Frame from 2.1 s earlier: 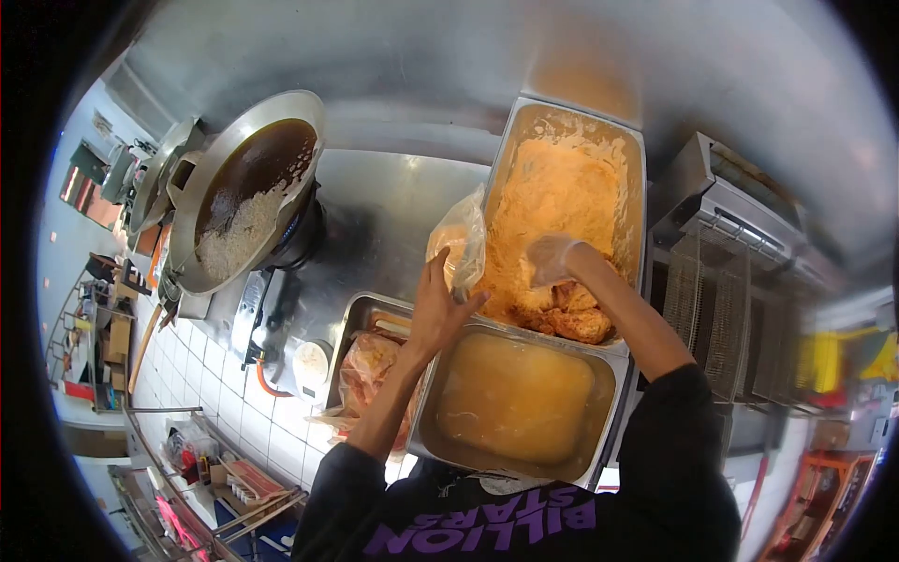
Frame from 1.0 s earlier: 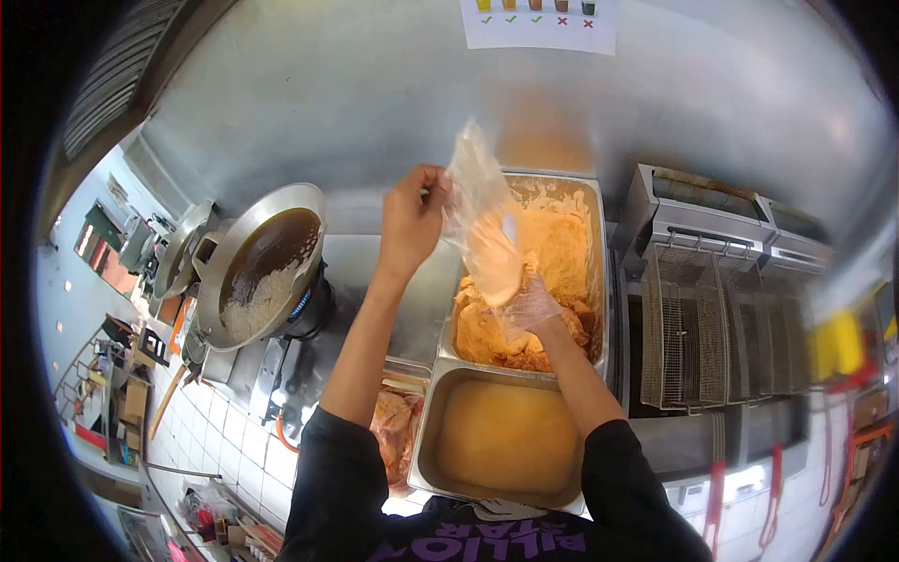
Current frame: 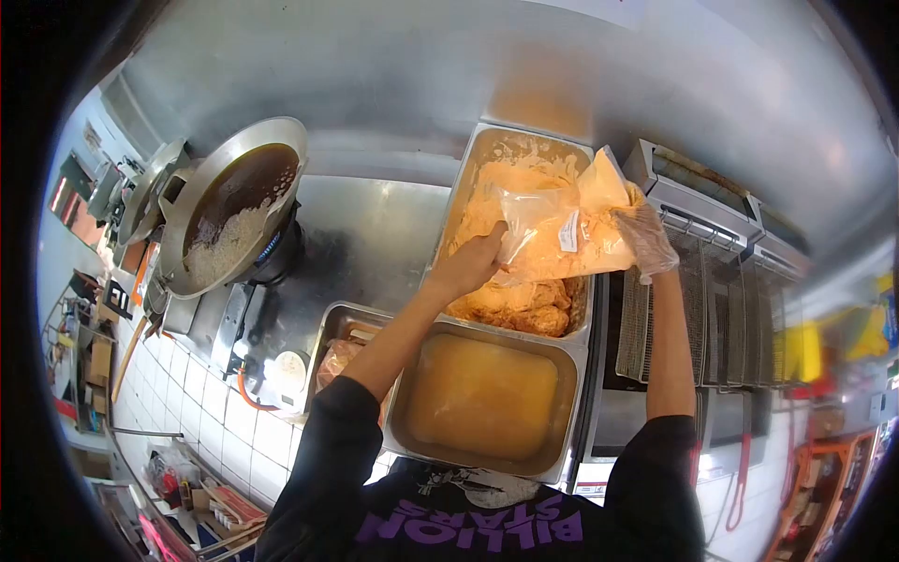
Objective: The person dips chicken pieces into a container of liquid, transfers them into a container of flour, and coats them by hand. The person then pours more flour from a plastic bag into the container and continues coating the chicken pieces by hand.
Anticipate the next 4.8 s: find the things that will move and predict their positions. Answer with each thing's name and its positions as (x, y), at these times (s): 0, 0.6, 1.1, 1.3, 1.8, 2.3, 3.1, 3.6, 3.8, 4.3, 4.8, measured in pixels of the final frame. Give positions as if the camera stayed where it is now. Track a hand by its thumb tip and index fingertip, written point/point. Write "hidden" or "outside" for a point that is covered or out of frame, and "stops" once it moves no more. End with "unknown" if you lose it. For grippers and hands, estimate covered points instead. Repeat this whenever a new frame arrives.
clear plastic flour bag: (569, 225) (590, 227) (568, 220) (561, 213) (549, 220) (560, 220) (528, 211) (539, 240) (517, 226) (530, 217) (544, 225)
left hand: (496, 260)/(500, 225) (531, 246)/(529, 224) (510, 211)/(495, 201) (522, 196)/(506, 170) (531, 157)/(525, 155) (554, 155)/(550, 159) (505, 138)/(502, 141) (535, 186)/(530, 173) (465, 212)/(456, 202) (467, 212)/(480, 205) (497, 216)/(500, 207)
right hand: (605, 206)/(606, 181) (622, 203)/(626, 171) (583, 201)/(583, 167) (574, 190)/(576, 157) (561, 200)/(565, 176) (587, 222)/(582, 189) (583, 177)/(581, 159) (564, 216)/(561, 196) (549, 202)/(547, 183) (588, 190)/(585, 169) (584, 197)/(585, 180)

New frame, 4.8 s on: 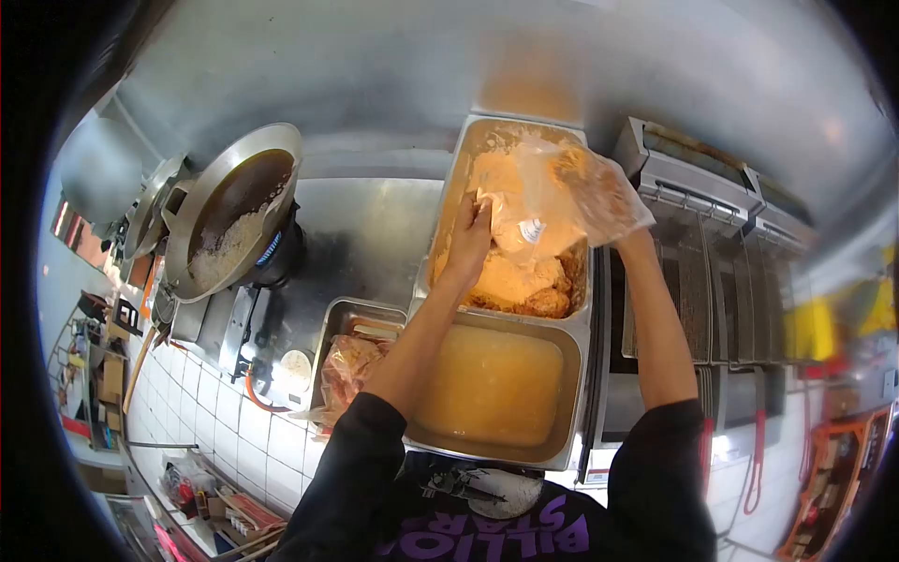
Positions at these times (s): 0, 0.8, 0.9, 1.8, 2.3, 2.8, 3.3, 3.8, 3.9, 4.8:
clear plastic flour bag: (534, 204) (512, 173) (519, 184) (513, 183) (536, 185) (528, 179) (524, 189) (522, 173) (522, 179) (526, 171)
left hand: (486, 199)/(490, 190) (460, 188)/(461, 182) (473, 185)/(472, 178) (480, 185)/(489, 179) (552, 238)/(557, 205) (498, 191)/(510, 186) (468, 177)/(479, 169) (467, 175)/(478, 167) (463, 165)/(481, 155) (455, 163)/(470, 155)
right hand: (570, 171)/(570, 155) (566, 144)/(565, 143) (566, 157)/(568, 157) (563, 171)/(565, 166) (565, 170)/(566, 162) (566, 156)/(567, 153) (564, 144)/(569, 141) (553, 145)/(557, 130) (553, 144)/(555, 126) (582, 157)/(579, 134)

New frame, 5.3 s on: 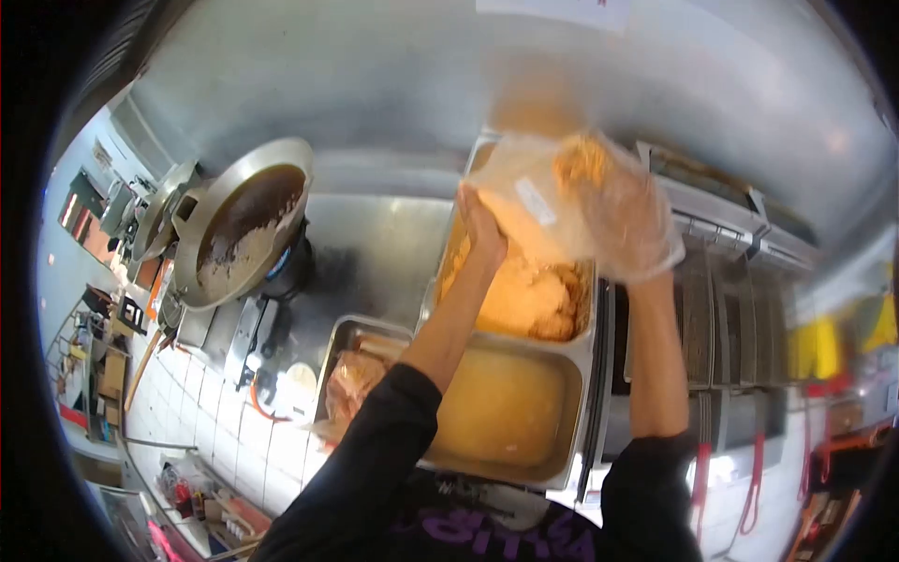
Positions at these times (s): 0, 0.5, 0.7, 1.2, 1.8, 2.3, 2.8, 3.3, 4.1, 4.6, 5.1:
clear plastic flour bag: (537, 197) (555, 184) (554, 178) (566, 184) (562, 180) (569, 203) (535, 224) (508, 233) (539, 231) (552, 164) (542, 210)
left hand: (472, 178)/(484, 166) (464, 158)/(479, 152) (467, 155)/(483, 149) (482, 148)/(496, 145) (469, 149)/(479, 147) (468, 145)/(483, 144) (443, 181)/(456, 180) (430, 194)/(445, 193) (454, 194)/(478, 193) (409, 319)/(418, 312) (413, 348)/(415, 341)
right hand: (594, 185)/(592, 163) (618, 170)/(614, 146) (621, 167)/(617, 144) (636, 173)/(632, 153) (628, 175)/(624, 157) (632, 193)/(638, 167) (585, 204)/(588, 176) (560, 214)/(555, 177) (594, 213)/(597, 185) (579, 180)/(581, 180) (560, 214)/(564, 213)

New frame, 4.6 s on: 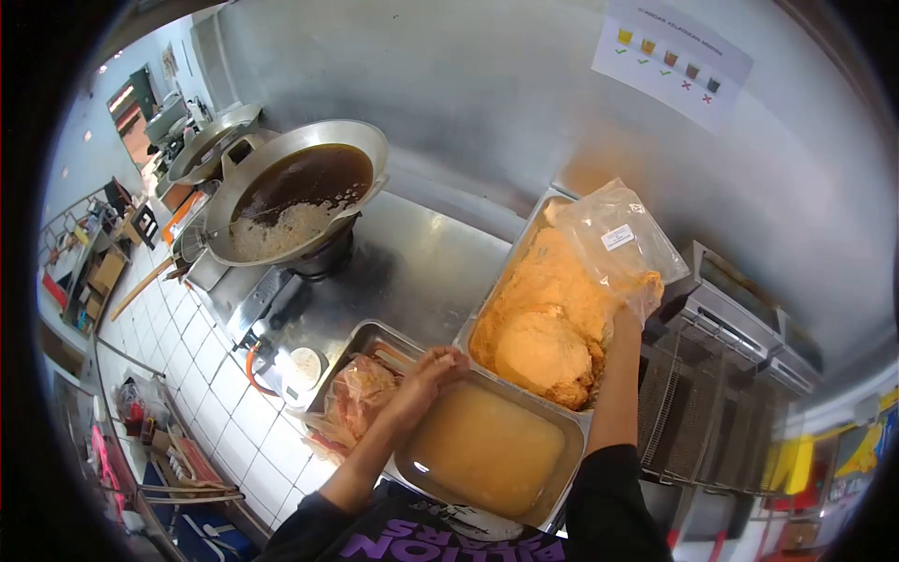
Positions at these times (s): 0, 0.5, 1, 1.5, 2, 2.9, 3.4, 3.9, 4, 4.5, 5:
clear plastic flour bag: (618, 242) (595, 281) (565, 274) (577, 246) (570, 221) (572, 229) stops
left hand: (448, 351)/(457, 346) (441, 378)/(443, 372) (511, 377)/(509, 365) (496, 373)/(494, 364) (551, 317)/(546, 304) (597, 364)/(597, 355) (513, 344)/(506, 329) (472, 329)/(470, 304) stops
right hand: (637, 263)/(636, 262) (607, 289)/(609, 287) (559, 271)/(583, 263) (582, 238)/(598, 215) (590, 238)/(603, 218) (586, 331)/(601, 314) (545, 346)/(550, 323) (539, 323)/(548, 312) (549, 339)/(559, 322) (565, 392)/(561, 356) (560, 343)/(560, 331)

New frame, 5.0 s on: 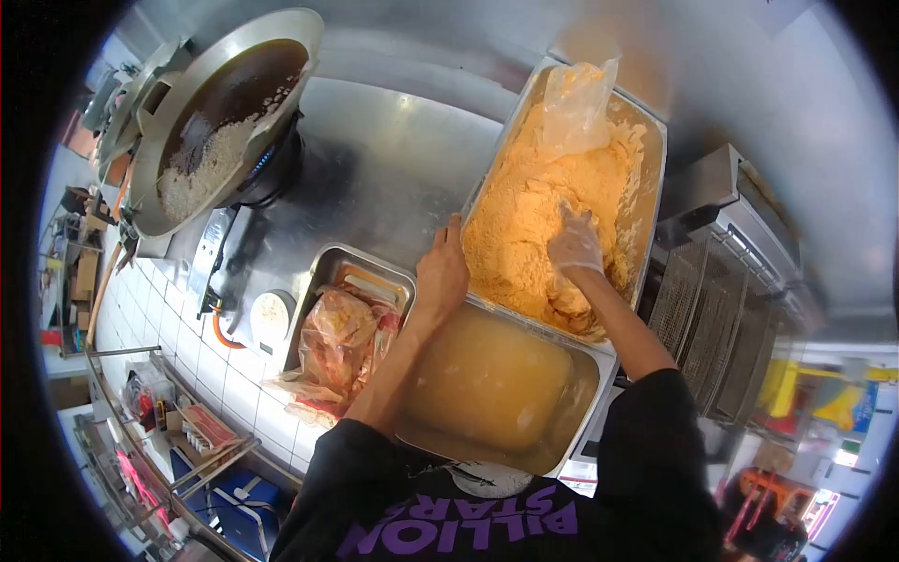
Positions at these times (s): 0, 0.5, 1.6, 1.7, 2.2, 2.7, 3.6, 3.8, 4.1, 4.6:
pile of floured chicken pieces: (565, 281) (565, 266) (551, 252) (550, 251) (547, 233) (554, 213) (558, 211) (559, 209) (561, 209) (557, 217)
right hand: (567, 248)/(565, 231) (603, 216)/(599, 211) (589, 290)/(561, 266) (580, 292)/(551, 267) (556, 185)/(547, 164) (528, 276)/(505, 251) (538, 279)/(537, 260) (495, 271)/(491, 253) (502, 280)/(496, 272) (607, 219)/(605, 213)

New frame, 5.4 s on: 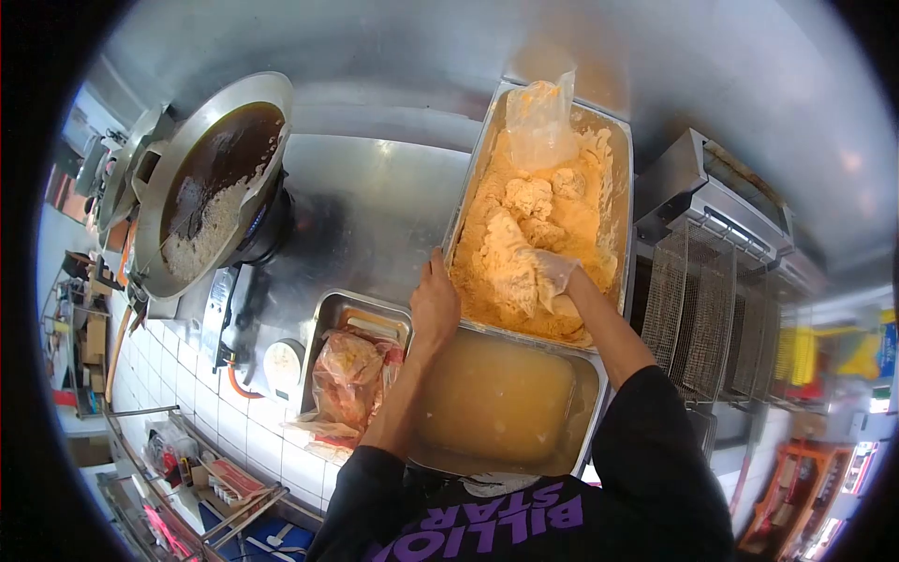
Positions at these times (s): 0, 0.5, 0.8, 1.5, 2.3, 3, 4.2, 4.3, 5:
right hand: (523, 257)/(518, 249) (584, 274)/(582, 266) (549, 304)/(547, 282) (578, 254)/(583, 254) (557, 309)/(563, 306) (539, 318)/(543, 310) (568, 269)/(561, 260) (561, 263)/(555, 254) (516, 302)/(522, 299)

